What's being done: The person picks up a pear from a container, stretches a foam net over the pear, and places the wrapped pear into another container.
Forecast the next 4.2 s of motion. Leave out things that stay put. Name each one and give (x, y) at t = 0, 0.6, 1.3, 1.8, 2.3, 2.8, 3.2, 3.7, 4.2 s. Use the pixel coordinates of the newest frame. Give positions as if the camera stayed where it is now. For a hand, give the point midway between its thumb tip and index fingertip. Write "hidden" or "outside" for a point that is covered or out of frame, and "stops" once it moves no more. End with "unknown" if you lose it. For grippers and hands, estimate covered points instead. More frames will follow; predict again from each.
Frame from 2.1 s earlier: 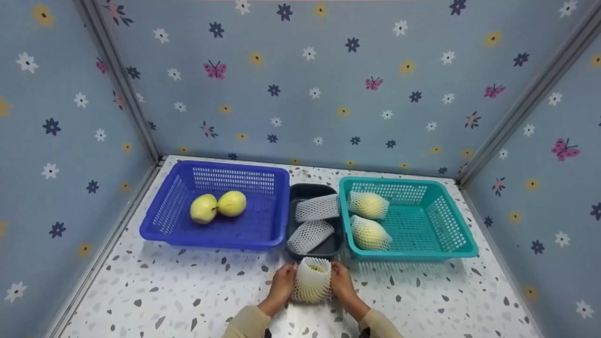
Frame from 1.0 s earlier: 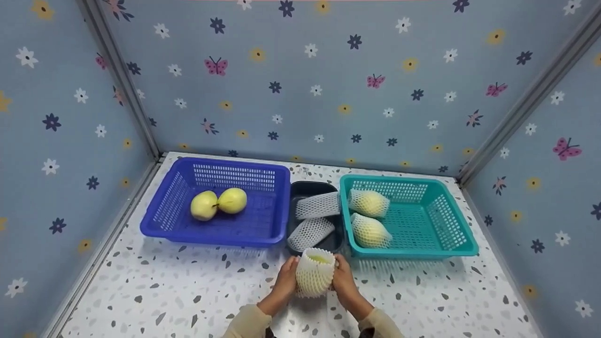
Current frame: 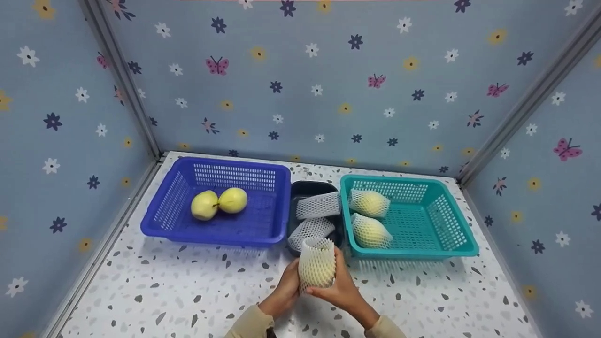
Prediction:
yellow pear in white foam net: (317, 265) (323, 259) (388, 207) (406, 209) (401, 221) (398, 221) (401, 216) (410, 226) (410, 226)
left hand: (303, 250) (305, 253) (280, 231) (262, 224) (260, 227) stops
right hand: (311, 259) (318, 255) (382, 208) (399, 207) (396, 219) (393, 220) (392, 211) (350, 235) (347, 243)

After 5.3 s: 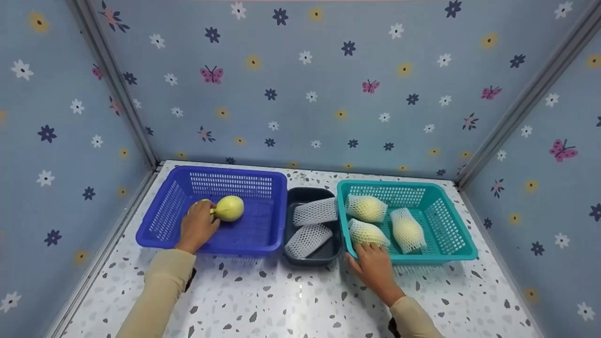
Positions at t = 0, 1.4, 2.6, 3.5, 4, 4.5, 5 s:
yellow pear: (204, 208) (198, 212) (228, 217) (290, 245) (310, 252) (311, 262) (309, 274)
left hand: (211, 209) (192, 212) (221, 214) (283, 241) (302, 246) (303, 255) (302, 268)
right hand: (345, 248) (345, 248) (345, 248) (328, 242) (306, 242) (306, 253) (303, 266)

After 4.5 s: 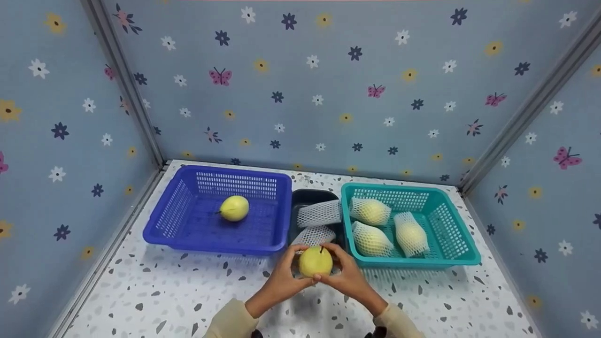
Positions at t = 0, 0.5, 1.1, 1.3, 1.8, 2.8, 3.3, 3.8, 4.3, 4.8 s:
yellow pear: (316, 262) (313, 275) (309, 285) (309, 286) (308, 287) stops
left hand: (308, 256) (306, 268) (304, 281) (303, 282) (300, 283) (299, 286) stops
right hand: (310, 254) (307, 266) (303, 278) (303, 279) (311, 258) (320, 208) (316, 201) (316, 199) (329, 192) (337, 208)

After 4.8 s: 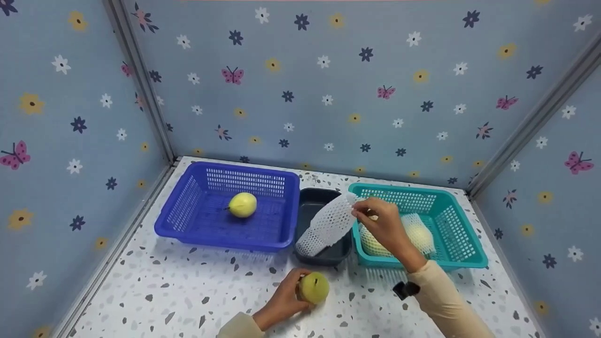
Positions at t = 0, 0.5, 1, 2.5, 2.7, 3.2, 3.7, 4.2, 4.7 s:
white foam net: (333, 219) (332, 234) (323, 244) (329, 261) (325, 262) (321, 272) (312, 285) (313, 285) (316, 289)
left hand: (306, 285) (304, 268) (294, 247) (308, 242) (308, 244) (302, 250) (295, 260) (294, 267) (295, 268)
right hand: (345, 206) (345, 224) (338, 238) (323, 243) (329, 242) (321, 258) (319, 264) stops

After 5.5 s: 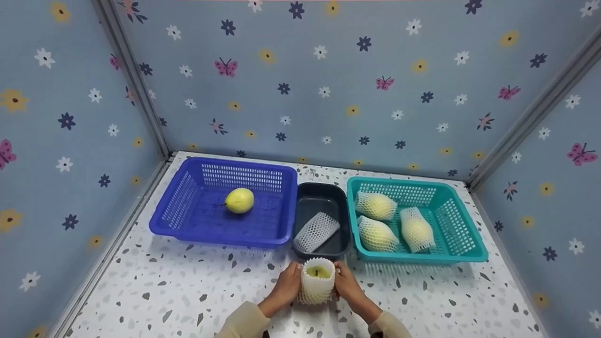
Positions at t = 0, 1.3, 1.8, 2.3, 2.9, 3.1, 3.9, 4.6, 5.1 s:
yellow pear: (317, 282) (325, 272) (323, 273) (323, 272) (335, 253) (351, 238) (415, 199) (445, 210) (442, 213)
white foam net: (317, 283) (325, 274) (323, 275) (323, 274) (335, 253) (351, 237) (415, 198) (446, 209) (441, 211)
left hand: (294, 263) (305, 255) (310, 252) (310, 250) (307, 256) (297, 251) (270, 226) (268, 230) (267, 232)
right hand: (321, 263) (325, 253) (331, 246) (316, 267) (328, 248) (343, 234) (408, 198) (440, 209) (437, 213)

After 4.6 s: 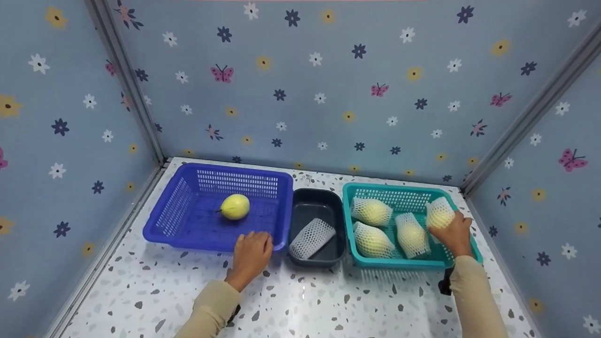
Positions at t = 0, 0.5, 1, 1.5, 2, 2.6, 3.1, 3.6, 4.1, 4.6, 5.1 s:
white foam net: (440, 214) (436, 217) (431, 217) (428, 218) (434, 225) stops
left hand: (264, 236) (263, 238) (263, 237) (263, 238) (262, 238) (262, 239) (264, 238) (257, 225) (235, 190) (230, 191) (234, 203)
right hand: (435, 214) (432, 218) (429, 218) (426, 211) (395, 210) (356, 244) (361, 255) stops

